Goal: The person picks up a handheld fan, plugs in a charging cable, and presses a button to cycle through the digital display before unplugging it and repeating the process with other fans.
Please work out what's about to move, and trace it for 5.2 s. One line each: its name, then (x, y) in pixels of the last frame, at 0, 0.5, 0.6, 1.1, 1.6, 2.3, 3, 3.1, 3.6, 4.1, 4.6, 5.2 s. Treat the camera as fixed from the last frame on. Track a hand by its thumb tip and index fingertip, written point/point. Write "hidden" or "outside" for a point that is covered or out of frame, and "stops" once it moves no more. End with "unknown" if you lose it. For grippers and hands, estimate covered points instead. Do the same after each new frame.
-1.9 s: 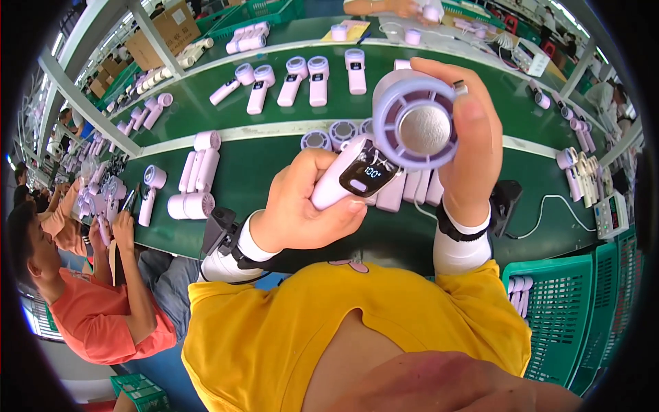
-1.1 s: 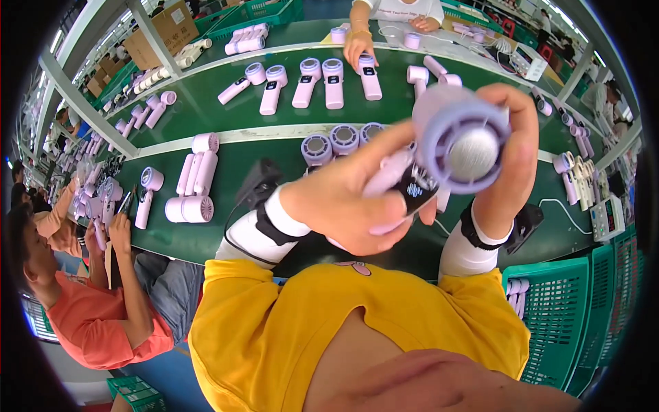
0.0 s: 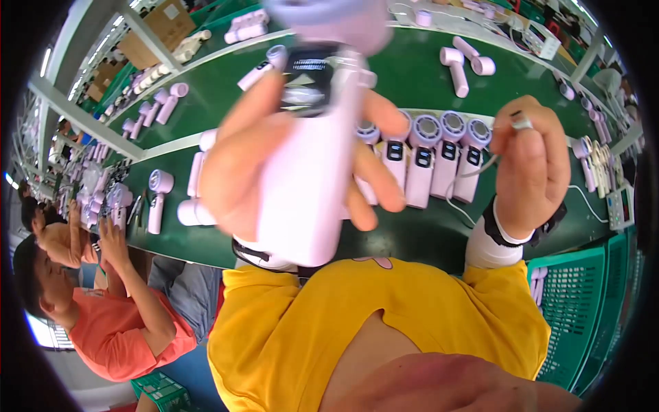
lilac handheld fan: (314, 108) (451, 109) (456, 104) (414, 103) (395, 97) (312, 85) (148, 98) (204, 78) (268, 67) (279, 74) stops
lilac handheld fan: (366, 160) (366, 160) (366, 160) (366, 160) (366, 160) (366, 160) (366, 160) (366, 160) (366, 160) (328, 174) (350, 166) (473, 145)
white charging cable: (494, 160) (461, 173) (446, 166) (443, 175) (440, 193) (450, 192) (496, 169) (500, 167) (511, 167) (517, 171) (503, 175) (481, 205)
left hand: (271, 76)/(355, 85) (397, 165)/(433, 122) (401, 154)/(435, 106) (385, 140)/(392, 87) (388, 129)/(392, 103) (316, 124)/(308, 47) (190, 99)/(164, 96) (226, 66)/(203, 64) (266, 79)/(261, 80) (346, 175)/(330, 164) (345, 168)/(345, 146) (444, 189)/(432, 152)
right hand: (533, 129)/(506, 121) (468, 164)/(465, 170) (460, 172)/(460, 176) (439, 130)/(443, 148) (435, 105)/(432, 129) (485, 119)/(463, 128) (609, 147)/(611, 110) (621, 154)/(612, 119) (612, 127)/(586, 126) (600, 145)/(579, 124) (573, 129)/(543, 94) (561, 100)/(520, 57)

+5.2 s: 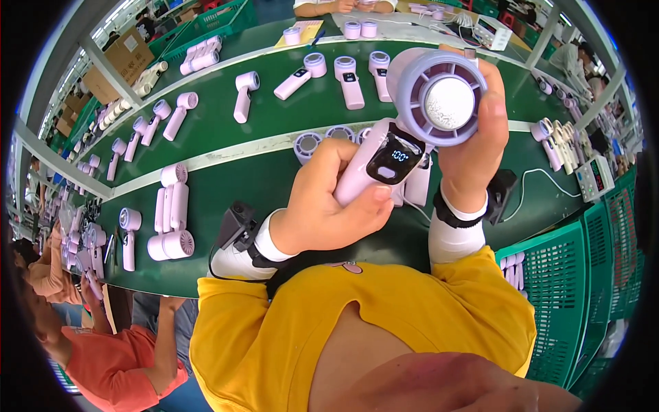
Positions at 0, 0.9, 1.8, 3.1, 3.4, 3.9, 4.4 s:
lilac handheld fan: (399, 152) (374, 160) (141, 320) (305, 163) (306, 151) (310, 148) (148, 272)
white charging cable: (420, 210) (400, 208) (392, 185) (356, 214) (354, 211) (361, 207) (396, 165)
left hand: (384, 200)/(368, 166) (371, 185)/(391, 155) (171, 336)/(154, 255) (296, 185)/(318, 127) (308, 181)/(323, 124) (309, 177)/(314, 117) (202, 349)/(144, 260)
right hand: (491, 88)/(447, 54) (479, 95)/(443, 70) (402, 150)/(397, 143) (355, 179)/(363, 186) (346, 158)/(358, 167) (344, 154)/(360, 163) (412, 101)/(400, 104)

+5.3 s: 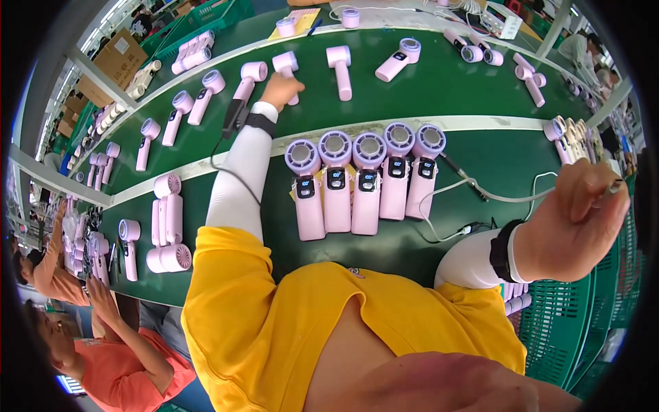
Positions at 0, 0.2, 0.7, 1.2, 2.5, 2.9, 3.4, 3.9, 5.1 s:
lilac handheld fan: (287, 75) (300, 84) stops
lilac handheld fan: (307, 191) (307, 191) (294, 182) (351, 200) (381, 202) (191, 338) (138, 386) (261, 183) (270, 215)
white charging cable: (489, 195) (485, 194) (454, 238) (396, 251) (407, 256) (380, 277) (346, 301) (383, 262) (368, 272)
left hand: (294, 85)/(289, 82) (272, 127)/(263, 129) (299, 209)/(288, 195) (351, 240)/(335, 221) (379, 231)/(398, 188) (192, 340)/(243, 258) outside/(124, 369) (235, 171)/(278, 135) (283, 244)/(266, 151)
right hand: (621, 200)/(597, 177) (619, 204)/(599, 192) (546, 165)/(521, 125) (445, 113)/(397, 84) (450, 123)/(449, 84) (392, 199)/(356, 176) (355, 306)/(356, 293) (346, 236)/(345, 230) (337, 219)/(349, 228)

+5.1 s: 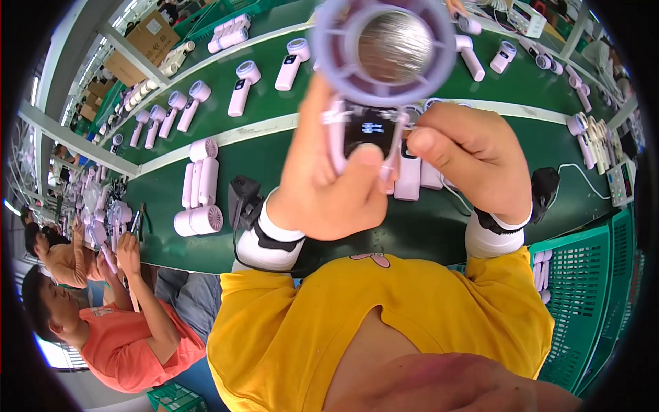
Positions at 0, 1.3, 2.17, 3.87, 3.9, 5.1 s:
lilac handheld fan: (369, 126) (385, 39) (412, 40) stops
white charging cable: (449, 190) (502, 111) (474, 133) (410, 219) (410, 219) (361, 224)
lilac handheld fan: (291, 64) (291, 64) (378, 16) (267, 104) (268, 105) (268, 116)
lilac handheld fan: (502, 57) hidden (445, 46) (397, 77) (396, 75) (373, 79)
left hand: (375, 157)/(360, 79) (390, 69)/(385, 64) (359, 46)/(362, 43) (274, 96)/(305, 73) (278, 100)/(308, 76) (268, 167)/(261, 82)
right hand: (428, 132)/(428, 154) (542, 0)/(534, 1) (461, 53)/(452, 53) (369, 106)/(361, 74) (368, 104)/(361, 73) (320, 110)/(314, 83)

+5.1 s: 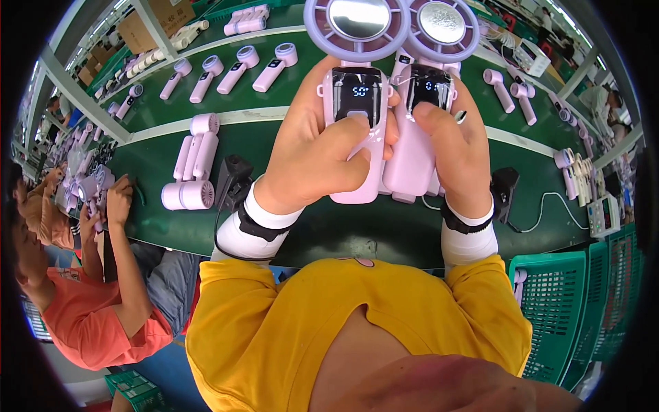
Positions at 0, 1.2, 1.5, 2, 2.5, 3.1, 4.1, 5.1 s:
white charging cable: (430, 204) (395, 201) (388, 199) (369, 197) (354, 202) (329, 200) (465, 140) (417, 121)
lilac handheld fan: (356, 98) (307, 93) (298, 92) (280, 93) (266, 91) (259, 147) (287, 152) (287, 152)
lilac handheld fan: (425, 95) (391, 87) (385, 85) (366, 82) (349, 81) (294, 145) (314, 164) (314, 164)
lilac handheld fan: (275, 67) (275, 67) (275, 67) (275, 67) (275, 67) (275, 67) (275, 67) (277, 42)
lilac handheld fan: hidden (335, 55) (335, 55) (335, 55) (335, 55) (335, 55) (335, 55) (416, 2)
left hand: (366, 140)/(373, 67) (321, 135)/(330, 62) (313, 134)/(315, 59) (290, 133)/(305, 58) (279, 129)/(289, 52) (266, 146)/(273, 141) (294, 76)/(288, 76) (283, 61)/(282, 37)
right hand: (420, 106)/(411, 84) (381, 107)/(379, 73) (374, 108)/(373, 72) (356, 105)/(351, 65) (339, 105)/(334, 65) (282, 142)/(295, 147) (441, 59)/(450, 70) (419, 40)/(409, 25)

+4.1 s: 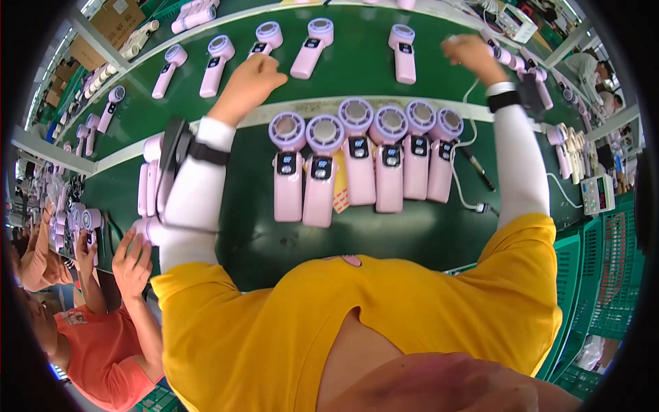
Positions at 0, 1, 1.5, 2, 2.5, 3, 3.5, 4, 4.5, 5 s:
white charging cable: (470, 129) (466, 168) (413, 258) (425, 270) (430, 269) (416, 258) stops
lilac handheld fan: (312, 47) (259, 47) (269, 95) (302, 129) (299, 121) (298, 118) (291, 125) (293, 124) (291, 149) (286, 140)
lilac handheld fan: (404, 53) (499, 37) (498, 102) (472, 113) (439, 127) (401, 123) (398, 130) (402, 129) (409, 136) (402, 137)
left hand: (282, 74)/(274, 74) (288, 84)/(280, 45) (304, 153)/(284, 82) (325, 183)/(300, 93) (325, 180)/(308, 99) (318, 178)/(330, 165) (308, 179)/(321, 185) (311, 179)/(315, 189) (301, 163)/(303, 187) (299, 179)/(324, 199)
right hand: (444, 43)/(452, 53) (492, 82)/(452, 32) (493, 176)/(443, 78) (523, 143)/(420, 82) (471, 140)/(400, 83) (396, 146)/(381, 86) (386, 159)/(381, 86) (388, 161)/(388, 80) (381, 173)/(403, 69) (378, 177)/(395, 72)

